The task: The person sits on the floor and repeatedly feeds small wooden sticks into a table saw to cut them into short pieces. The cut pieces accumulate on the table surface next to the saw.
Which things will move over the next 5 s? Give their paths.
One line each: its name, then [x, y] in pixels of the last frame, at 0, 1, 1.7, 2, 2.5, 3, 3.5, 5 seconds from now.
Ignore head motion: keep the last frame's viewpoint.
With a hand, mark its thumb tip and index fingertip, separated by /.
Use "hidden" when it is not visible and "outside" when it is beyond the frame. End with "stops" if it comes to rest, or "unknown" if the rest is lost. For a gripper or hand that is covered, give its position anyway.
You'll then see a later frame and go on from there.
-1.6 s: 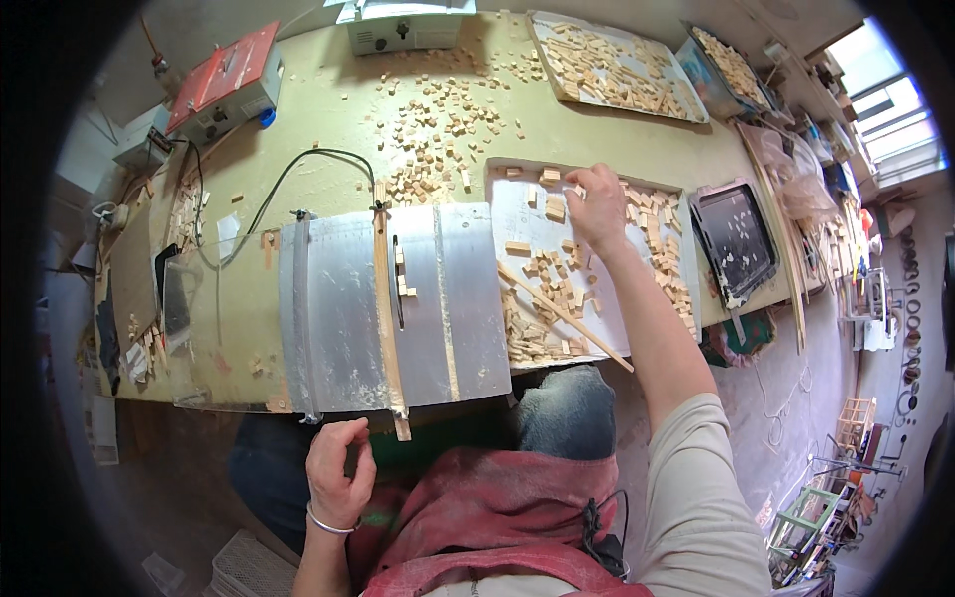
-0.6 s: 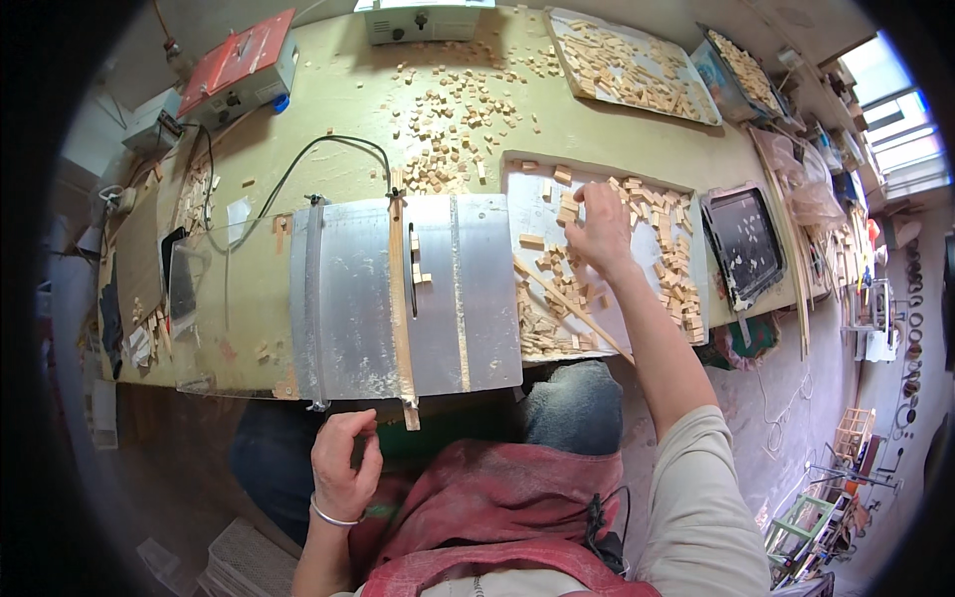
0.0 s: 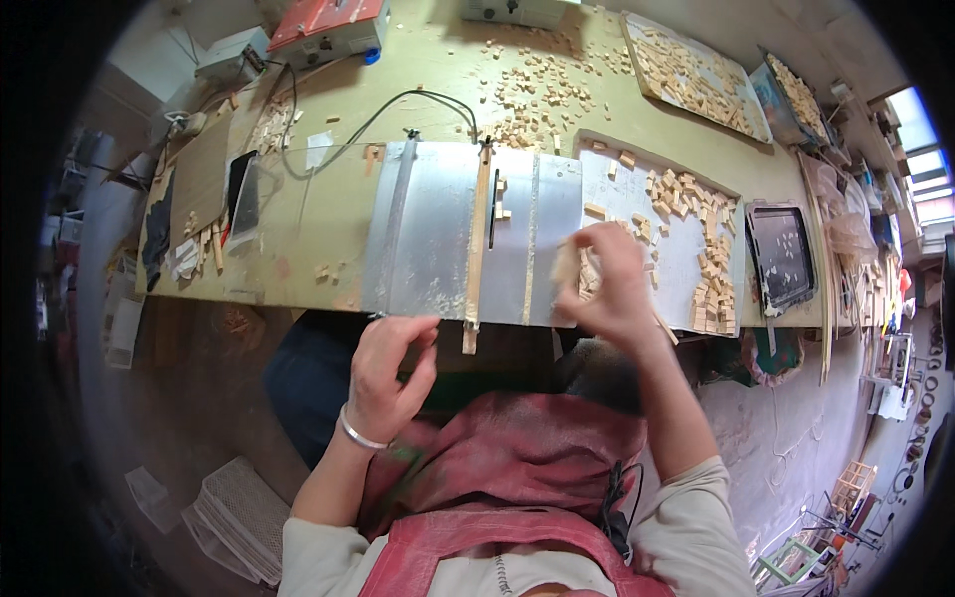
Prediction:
stack of small wooden blocks: [566, 266] [496, 275] [495, 270] [494, 263] [497, 246] [500, 221] [503, 224] [495, 230]
left hand: [427, 350]/[430, 321] [485, 296]/[487, 256] [479, 272]/[473, 247] [479, 277]/[473, 241] [482, 262]/[479, 226] [486, 240]/[483, 205] [482, 257]/[479, 221] [484, 252]/[481, 214]
right hand: [568, 275]/[574, 244] [512, 299]/[513, 266] [510, 295]/[510, 261] [511, 288]/[510, 254] [511, 267]/[509, 234] [512, 242]/[511, 210] [514, 241]/[515, 209] [506, 254]/[508, 251]

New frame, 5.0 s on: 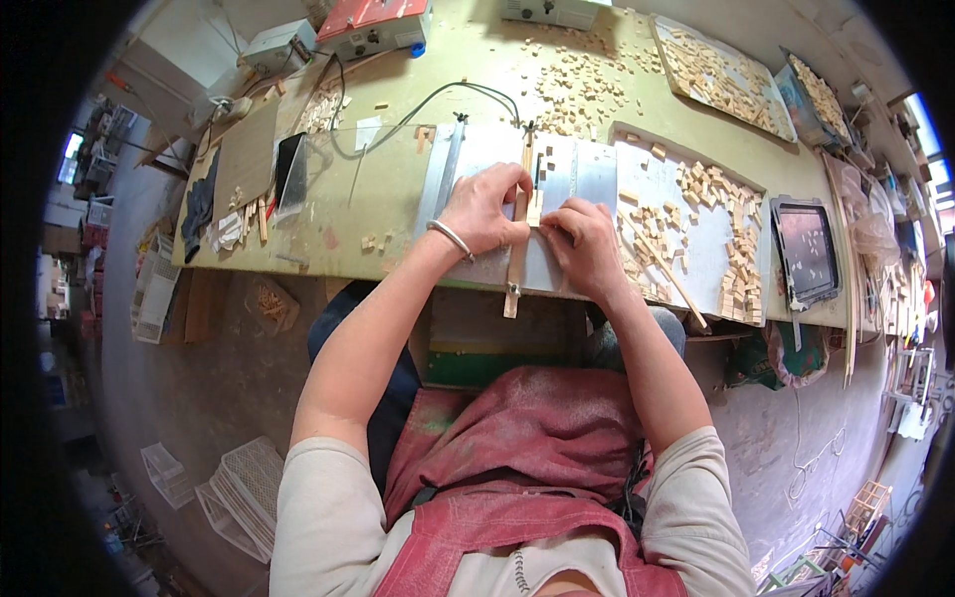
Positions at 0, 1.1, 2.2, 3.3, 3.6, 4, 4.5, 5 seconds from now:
stack of small wooden blocks: [534, 209] [524, 283] hidden hidden hidden hidden hidden hidden
long thin wooden stick: [667, 273] [671, 256] [687, 259] [665, 281] stops
small wooden block: [658, 151] [658, 151] [658, 151] [658, 151] [658, 151] [655, 155] [647, 162] [642, 163]
left hand: [523, 229]/[521, 194] [513, 290]/[517, 263] [391, 288]/[389, 275] [319, 338]/[303, 308] [323, 338]/[309, 307] stops
right hand: [544, 231]/[546, 229] [693, 276]/[688, 268] [706, 289]/[704, 280] [686, 210]/[685, 205] [648, 166]/[655, 163] [644, 171]/[658, 164] [640, 176]/[652, 169] [702, 198]/[702, 195]

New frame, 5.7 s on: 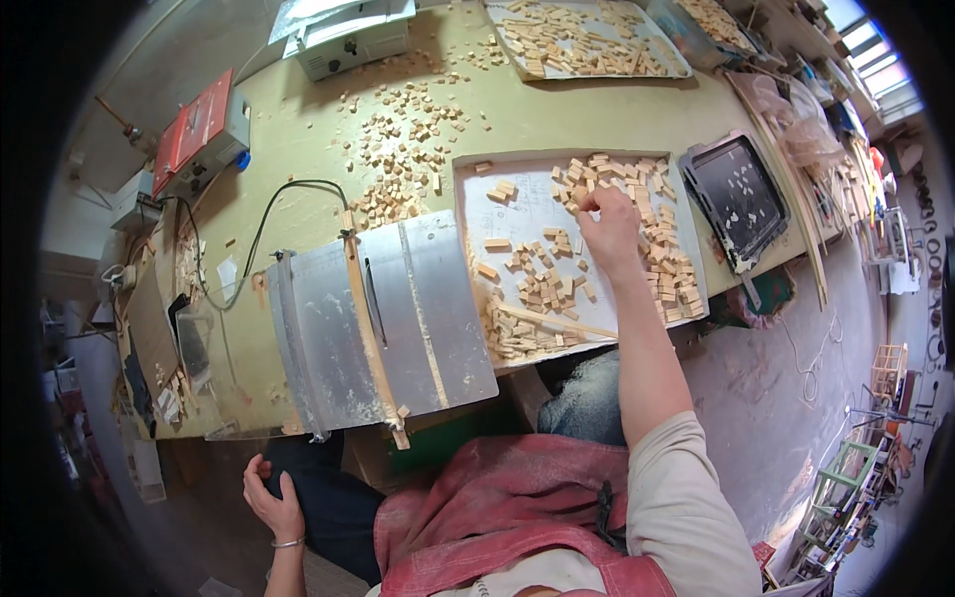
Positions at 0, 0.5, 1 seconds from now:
small wooden block: [582, 199] [585, 204] [521, 172]
right hand: [580, 216]/[584, 210] [580, 218]/[583, 205] [528, 183]/[531, 174]

